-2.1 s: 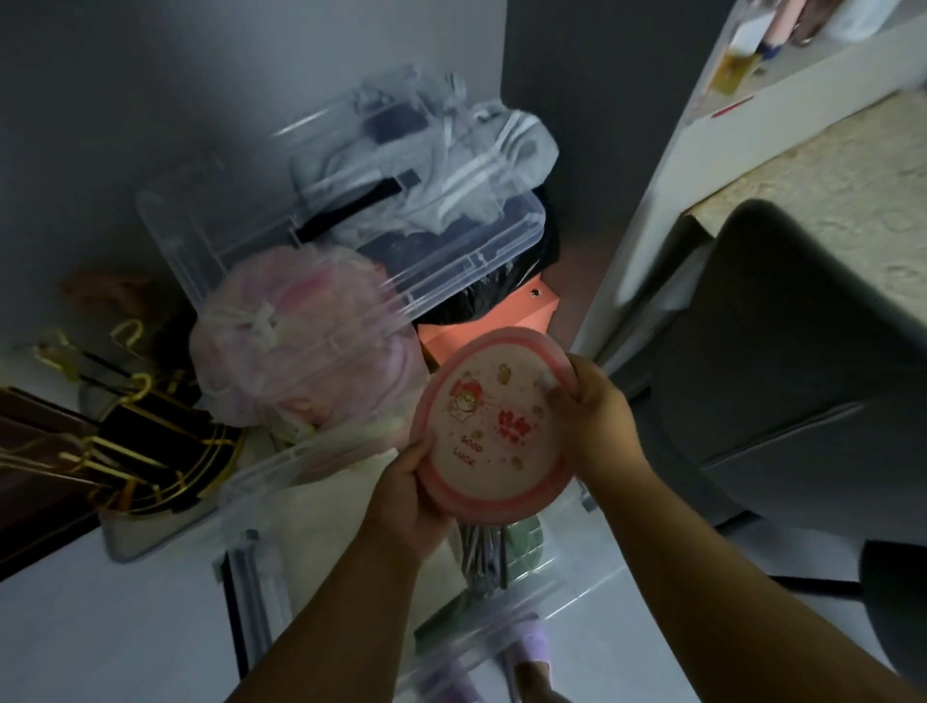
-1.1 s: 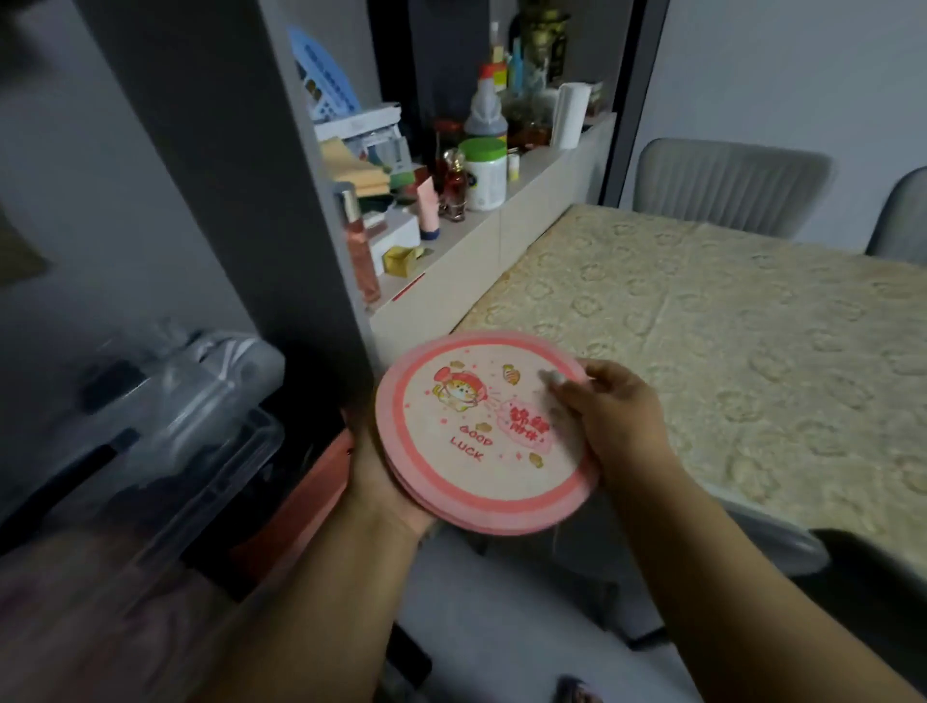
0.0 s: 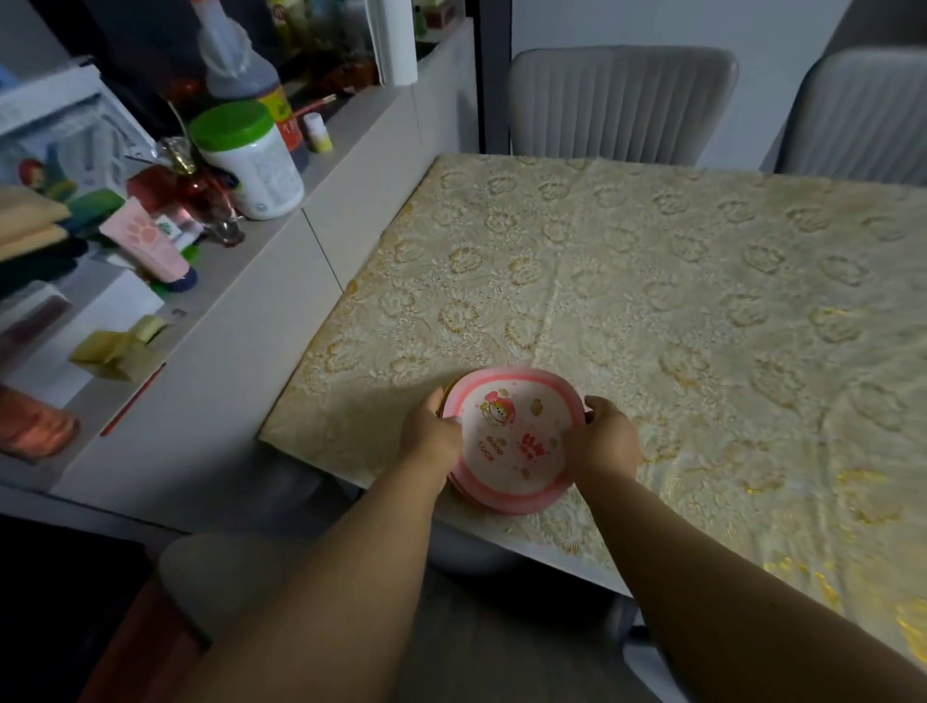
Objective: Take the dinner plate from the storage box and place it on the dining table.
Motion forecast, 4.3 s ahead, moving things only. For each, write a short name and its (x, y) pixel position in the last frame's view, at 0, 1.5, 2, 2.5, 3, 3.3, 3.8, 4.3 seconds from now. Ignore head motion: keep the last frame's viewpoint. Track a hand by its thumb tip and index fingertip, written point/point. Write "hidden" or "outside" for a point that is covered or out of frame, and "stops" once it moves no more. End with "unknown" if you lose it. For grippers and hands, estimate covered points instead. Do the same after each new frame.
pink round Good Luck mat: (513, 438) (697, 451) outside outside outside outside outside outside
left hand: (454, 416)/(440, 387) (634, 410)/(642, 406) outside outside/(907, 547) outside outside outside outside
right hand: (583, 431)/(572, 407) (799, 453)/(800, 432) outside outside outside outside outside outside

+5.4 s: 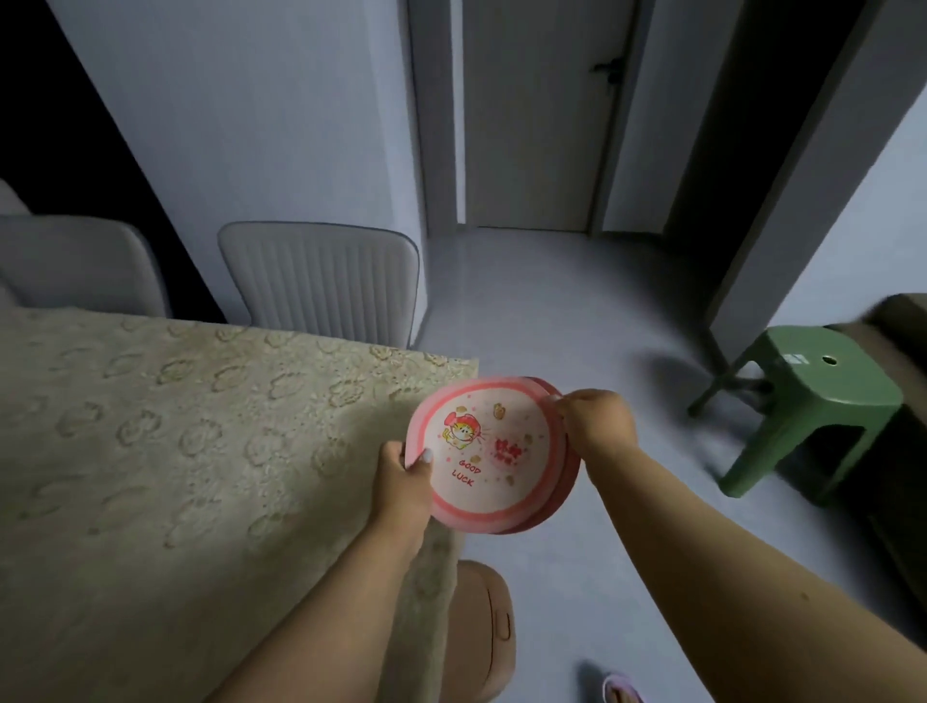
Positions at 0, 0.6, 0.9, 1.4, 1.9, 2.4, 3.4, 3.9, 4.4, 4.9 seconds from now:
pink round Good Luck mat: (485, 454) (386, 361) (291, 371) stops
red round cartoon mat: (562, 471) (478, 299) (392, 271) (318, 222) (282, 187) (152, 200) (6, 300) (17, 309) (17, 309) hidden
left hand: (423, 449)/(419, 454) (367, 370)/(352, 363) (290, 382)/(272, 386) (251, 327)/(237, 343) (256, 210)/(267, 208) (118, 227)/(132, 221) (20, 314)/(23, 313) (20, 323)/(25, 318) (151, 302)/(158, 294) (395, 275)/(394, 274)
right hand: (558, 402)/(557, 421) (485, 261)/(472, 265) (396, 230)/(386, 236) (316, 186)/(319, 200) (278, 155)/(274, 159) (145, 180)/(148, 169) outside outside (87, 274)/(86, 289) (360, 258)/(361, 264)

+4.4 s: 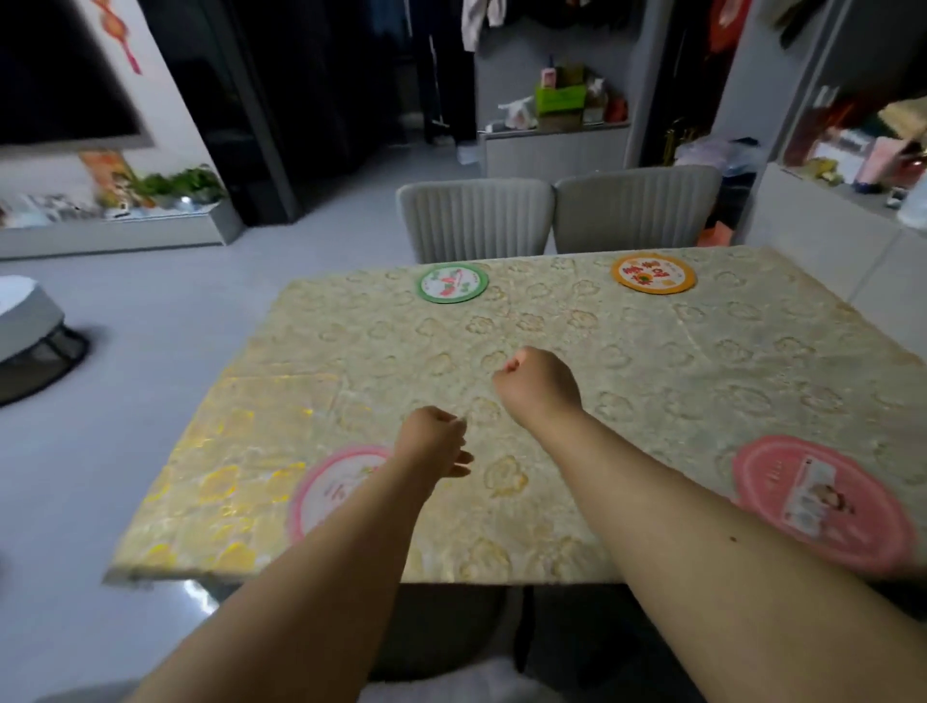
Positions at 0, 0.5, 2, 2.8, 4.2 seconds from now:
left hand: (462, 419)/(464, 430) (93, 494)/(94, 508) (144, 253)/(150, 261) (342, 171)/(346, 177) (587, 135)/(587, 139)
right hand: (502, 369)/(506, 374) (122, 453)/(129, 464) (160, 244)/(161, 247) (361, 156)/(363, 163) (594, 146)/(591, 142)

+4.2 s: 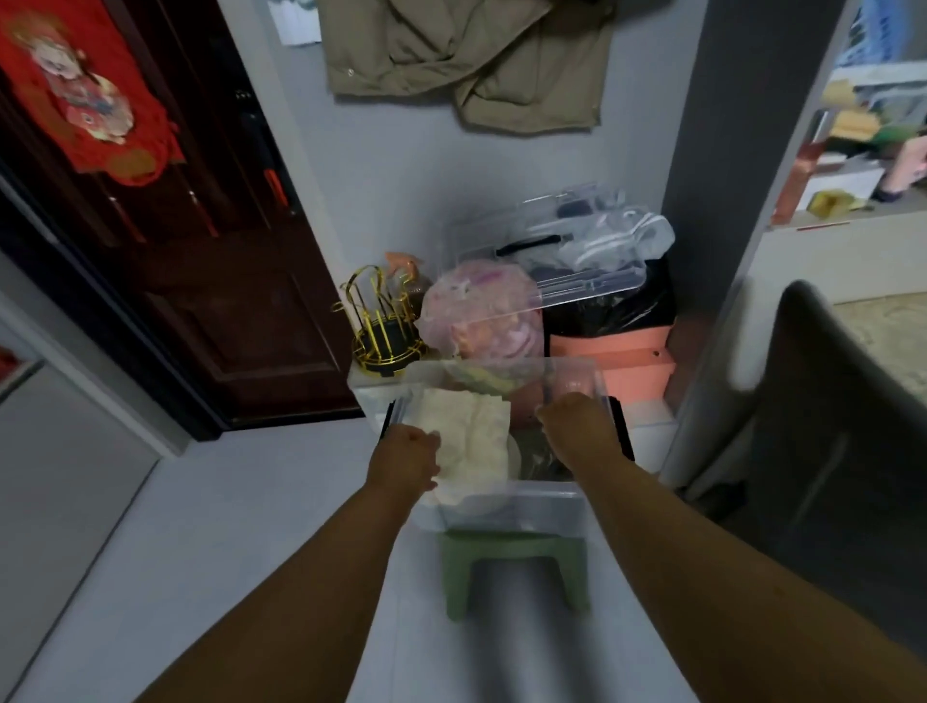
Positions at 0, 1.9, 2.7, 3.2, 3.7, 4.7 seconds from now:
cream cloth napkins: (463, 439) (443, 422) (447, 449) (449, 453) (448, 446) (528, 415)
left hand: (438, 437)/(437, 443) (444, 384)/(453, 391) (451, 459)/(494, 448) (451, 449)/(487, 449) (441, 444)/(451, 443) (479, 406)/(488, 392)
right hand: (539, 433)/(543, 436) (465, 385)/(450, 414) (559, 421)/(527, 435) (552, 425)/(526, 437) (507, 423)/(506, 430) (550, 371)/(533, 401)

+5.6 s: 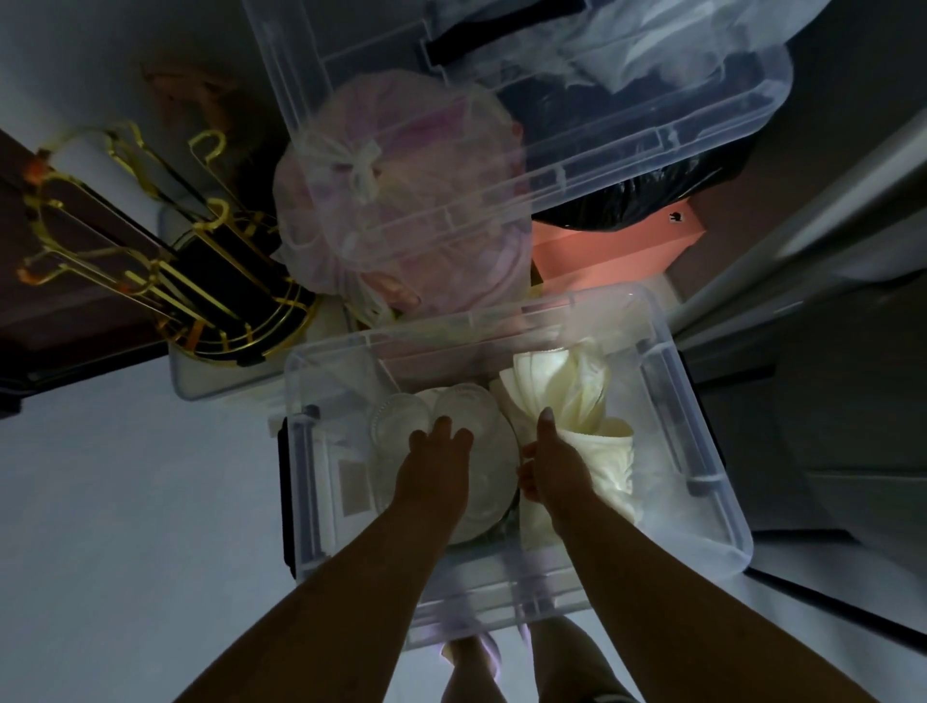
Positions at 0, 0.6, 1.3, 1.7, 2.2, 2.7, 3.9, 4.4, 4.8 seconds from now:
bunch of clear drinking glasses: (432, 435) (428, 444) (426, 462) (418, 457) (413, 455) (406, 457) (422, 450) (423, 451) (444, 458)
stack of white dinner plates: (452, 467) (453, 467) (449, 469) (449, 472) (448, 474) (489, 469) (577, 434) (575, 438) (575, 427)
left hand: (454, 458)/(465, 421) (445, 450)/(449, 430) (426, 458)/(413, 427) (416, 448)/(407, 418) (411, 441)/(405, 412) (410, 437)/(398, 406) (443, 439)/(445, 432) (443, 452)/(446, 443) (414, 424)/(424, 429)
right hand: (545, 406)/(518, 452) (517, 464)/(504, 471) (482, 442)/(509, 440) (476, 449)/(488, 437) (480, 439)/(493, 418) (537, 432)/(540, 418) (628, 386)/(630, 377) (627, 393)/(630, 383) (636, 400)/(639, 375)

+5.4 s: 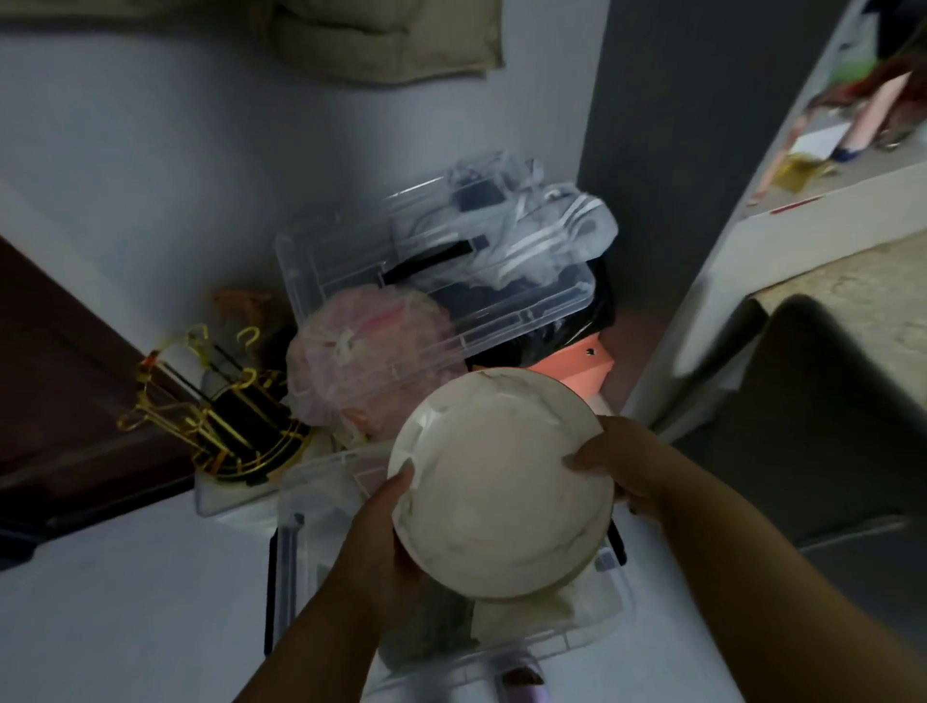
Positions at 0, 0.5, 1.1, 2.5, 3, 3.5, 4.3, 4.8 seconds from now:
stack of white dinner plates: (501, 481) (676, 484) outside outside outside outside outside outside
white dinner plate: hidden (638, 625) outside outside outside outside stops
left hand: (420, 463)/(454, 453) (564, 410)/(575, 418) outside outside outside outside outside outside
right hand: (565, 464)/(558, 443) (782, 520)/(768, 492) outside outside outside outside unknown

